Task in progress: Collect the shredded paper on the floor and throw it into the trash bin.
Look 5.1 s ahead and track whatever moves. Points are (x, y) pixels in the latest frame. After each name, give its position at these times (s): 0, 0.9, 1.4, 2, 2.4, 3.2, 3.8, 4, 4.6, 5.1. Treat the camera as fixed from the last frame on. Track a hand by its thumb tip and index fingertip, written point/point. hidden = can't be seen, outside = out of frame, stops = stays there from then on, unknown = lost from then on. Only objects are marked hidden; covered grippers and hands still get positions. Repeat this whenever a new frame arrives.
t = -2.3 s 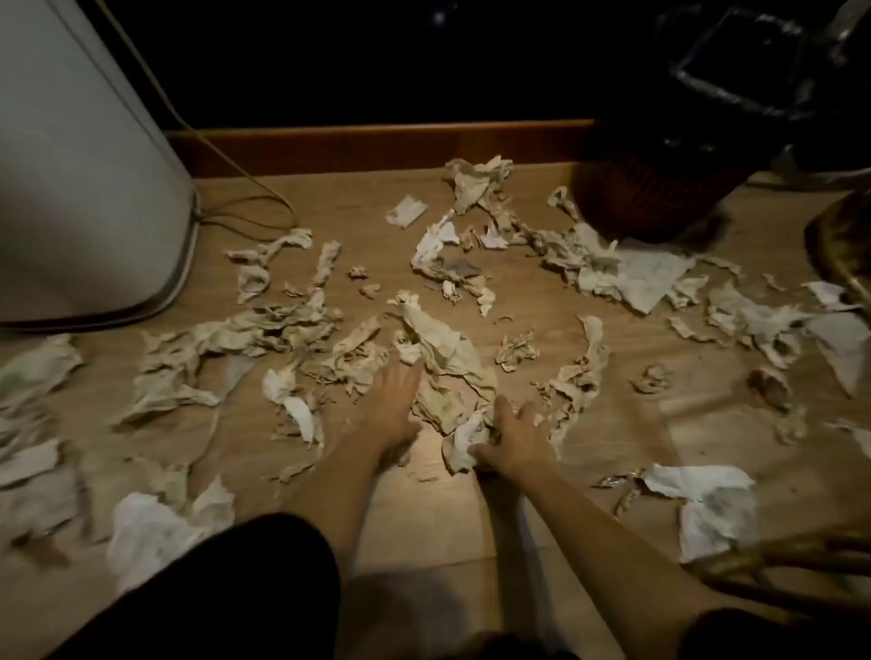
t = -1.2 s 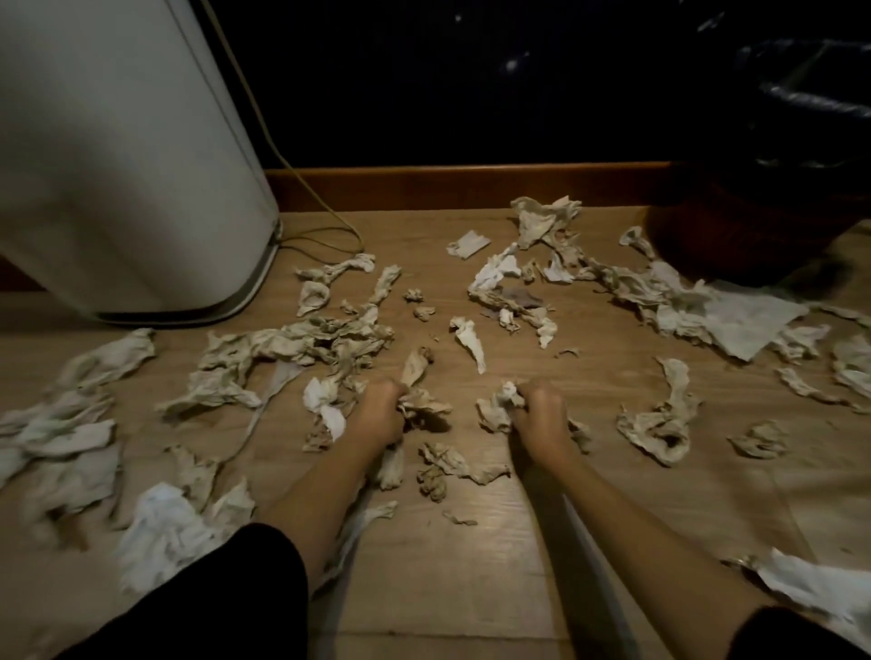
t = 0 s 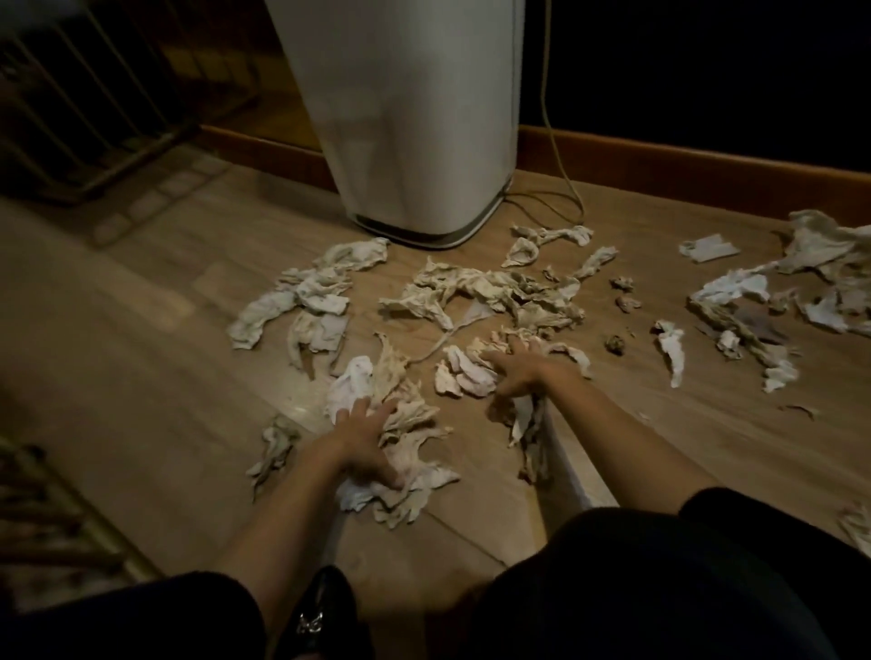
large beige shredded paper wad: (406, 456) (307, 438) (353, 404) (330, 404) (308, 425) (515, 335) outside outside outside outside
crumpled white tissue: (351, 388) (305, 514) (347, 471) (326, 464) (292, 481) (454, 376) (766, 283) outside outside hidden
white and beige paper clump: (465, 372) (415, 410) (475, 462) (473, 458) (296, 531) (553, 366) hidden hidden hidden hidden
left hand: (400, 481)/(390, 404) (302, 468)/(293, 444) (344, 420)/(343, 402) (325, 419)/(314, 401) (303, 427)/(293, 405) (488, 330)/(490, 317) (867, 246)/outside outside outside outside
right hand: (495, 402)/(483, 351) (453, 418)/(434, 391) (500, 462)/(487, 431) (501, 445)/(479, 422) (313, 545)/(314, 494) (579, 367)/(571, 343) outside outside outside outside

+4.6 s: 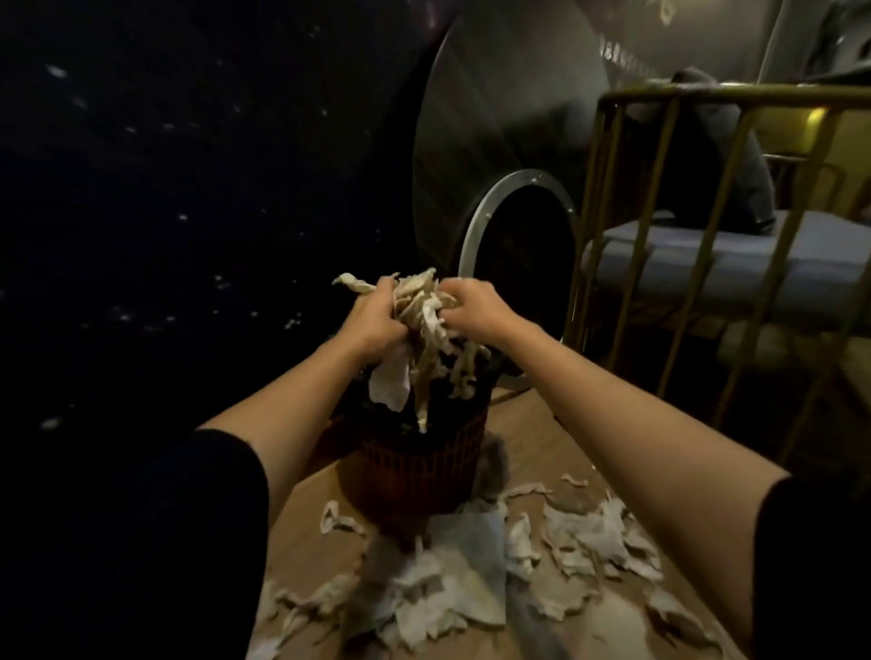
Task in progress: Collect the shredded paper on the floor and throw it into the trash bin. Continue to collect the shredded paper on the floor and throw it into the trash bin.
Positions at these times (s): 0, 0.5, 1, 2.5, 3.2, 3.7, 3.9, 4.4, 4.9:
large beige shredded paper wad: (422, 333) (432, 369) hidden hidden hidden hidden hidden hidden hidden
left hand: (407, 326)/(404, 289) (431, 369)/(413, 344) (497, 481)/(499, 457) outside unknown
right hand: (444, 313)/(443, 316) (448, 357)/(442, 345) (526, 432)/(519, 423) outside unknown

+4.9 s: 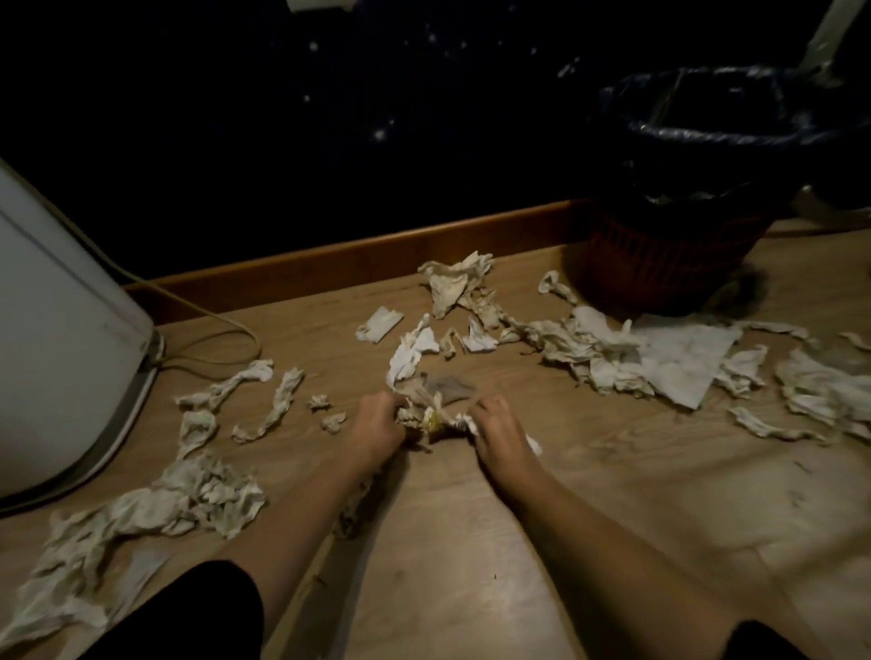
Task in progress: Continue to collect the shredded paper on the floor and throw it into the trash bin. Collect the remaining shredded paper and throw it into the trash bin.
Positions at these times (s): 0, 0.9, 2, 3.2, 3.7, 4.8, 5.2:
white tissue with gold wrapper: (456, 423) outside hidden hidden hidden hidden hidden
curved beige paper strip: (415, 415) (700, 41) hidden hidden hidden hidden hidden
long crumpled beige paper: (143, 520) (143, 520) (143, 520) (258, 580) (164, 597) (68, 625) outside
left hand: (401, 428)/(411, 417) outside (184, 420)/(201, 402) outside outside outside outside
right hand: (478, 430)/(465, 424) outside (252, 402)/(264, 389) outside/(286, 610) (201, 608)/(189, 608) (39, 643)/(11, 602) outside

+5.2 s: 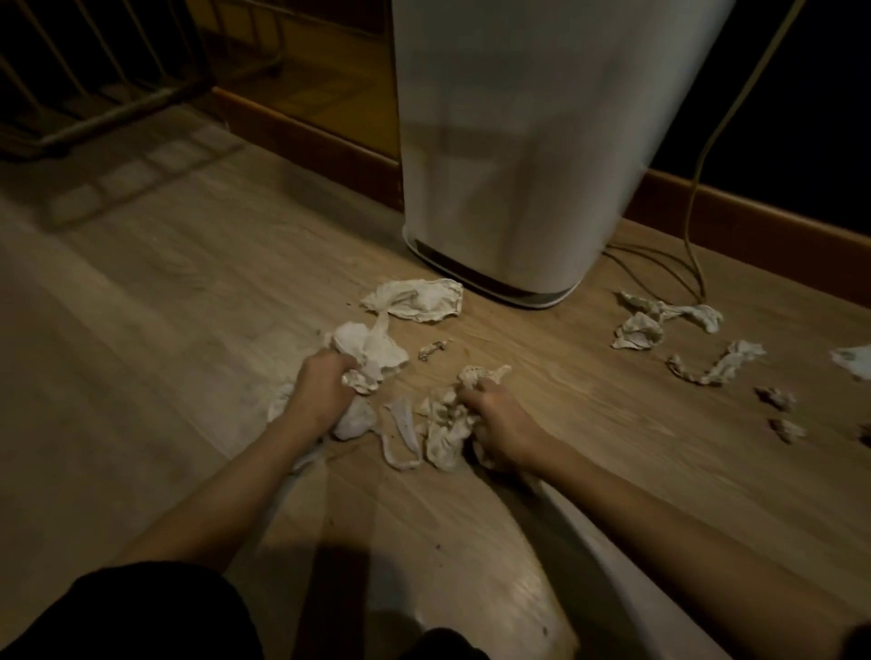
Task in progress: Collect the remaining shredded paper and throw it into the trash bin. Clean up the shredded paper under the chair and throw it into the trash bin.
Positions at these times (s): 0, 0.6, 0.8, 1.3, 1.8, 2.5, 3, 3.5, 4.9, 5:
long crumpled beige paper: (456, 419) (422, 350) (459, 378) outside outside hidden hidden hidden hidden hidden
pale crumpled tissue bunch: (361, 361) (356, 383) (412, 395) (834, 273) outside hidden hidden hidden hidden hidden
left hand: (354, 388)/(355, 374) (351, 410)/(356, 393) (404, 391)/(410, 371) outside outside unknown
right hand: (478, 414)/(454, 396) (441, 385)/(425, 357) (493, 379)/(472, 369) outside outside unknown

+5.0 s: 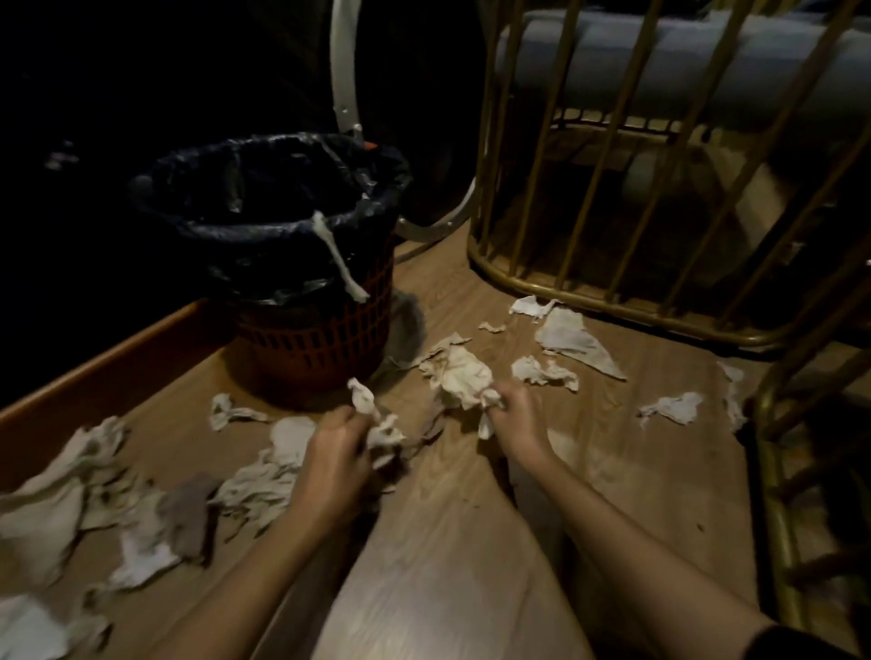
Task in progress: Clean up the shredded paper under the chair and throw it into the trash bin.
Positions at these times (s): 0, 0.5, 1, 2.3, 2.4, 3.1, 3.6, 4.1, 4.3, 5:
flat white paper sheet: (377, 425) (344, 471) (377, 489) hidden hidden hidden hidden hidden hidden hidden
ragged beige paper clump: (268, 472) (291, 485) (324, 498) hidden hidden hidden hidden hidden hidden hidden
crumpled cream paper: (460, 377) (408, 416) (433, 489) hidden hidden hidden hidden hidden hidden hidden
triangular white tissue: (576, 340) (576, 340) (576, 340) hidden hidden (567, 345) (555, 349) (521, 326) (521, 344) (656, 411)
thin beige paper strip: (443, 346) (443, 346) (443, 346) (443, 346) (443, 346) (463, 340) (508, 337) (505, 351) (503, 352) (537, 387)
left hand: (370, 444)/(376, 428) (334, 496)/(343, 479) (354, 522)/(375, 502) (304, 190)/(318, 185) (376, 235)/(385, 228) (445, 360)/(455, 361) (500, 341)/(503, 340) (492, 355)/(493, 357) (495, 346)/(493, 346) (645, 413)/(660, 419)
right hand: (495, 405)/(479, 399) (453, 444)/(435, 441) (466, 527)/(447, 526) (375, 161)/(353, 158) (428, 189)/(408, 185) (533, 366)/(544, 346) (552, 357)/(545, 357) (535, 327)/(527, 312) (538, 344)/(528, 339) (683, 421)/(669, 420)

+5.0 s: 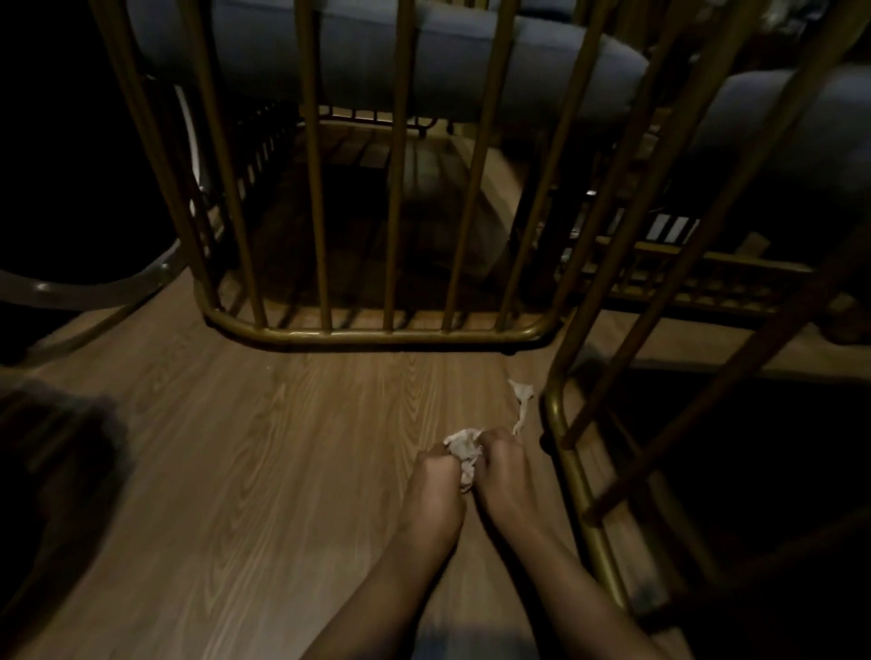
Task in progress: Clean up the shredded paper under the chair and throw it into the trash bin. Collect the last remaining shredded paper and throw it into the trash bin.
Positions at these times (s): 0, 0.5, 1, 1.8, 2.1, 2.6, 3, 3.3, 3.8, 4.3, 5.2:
triangular white tissue: (464, 453) (441, 455) (414, 545) (397, 520) (463, 455) (279, 541) hidden outside hidden hidden hidden
thin beige paper strip: (319, 487) (363, 516) (353, 535) (249, 633) (252, 641) outside hidden hidden hidden hidden hidden
left hand: (452, 470)/(469, 469) (344, 529)/(346, 542) (335, 545)/(338, 562) outside outside outside unknown
right hand: (491, 458)/(478, 464) (465, 467)/(450, 470) (446, 548)/(428, 528) (426, 510)/(404, 508) (477, 435)/(476, 434) (299, 532)/(282, 544) unknown

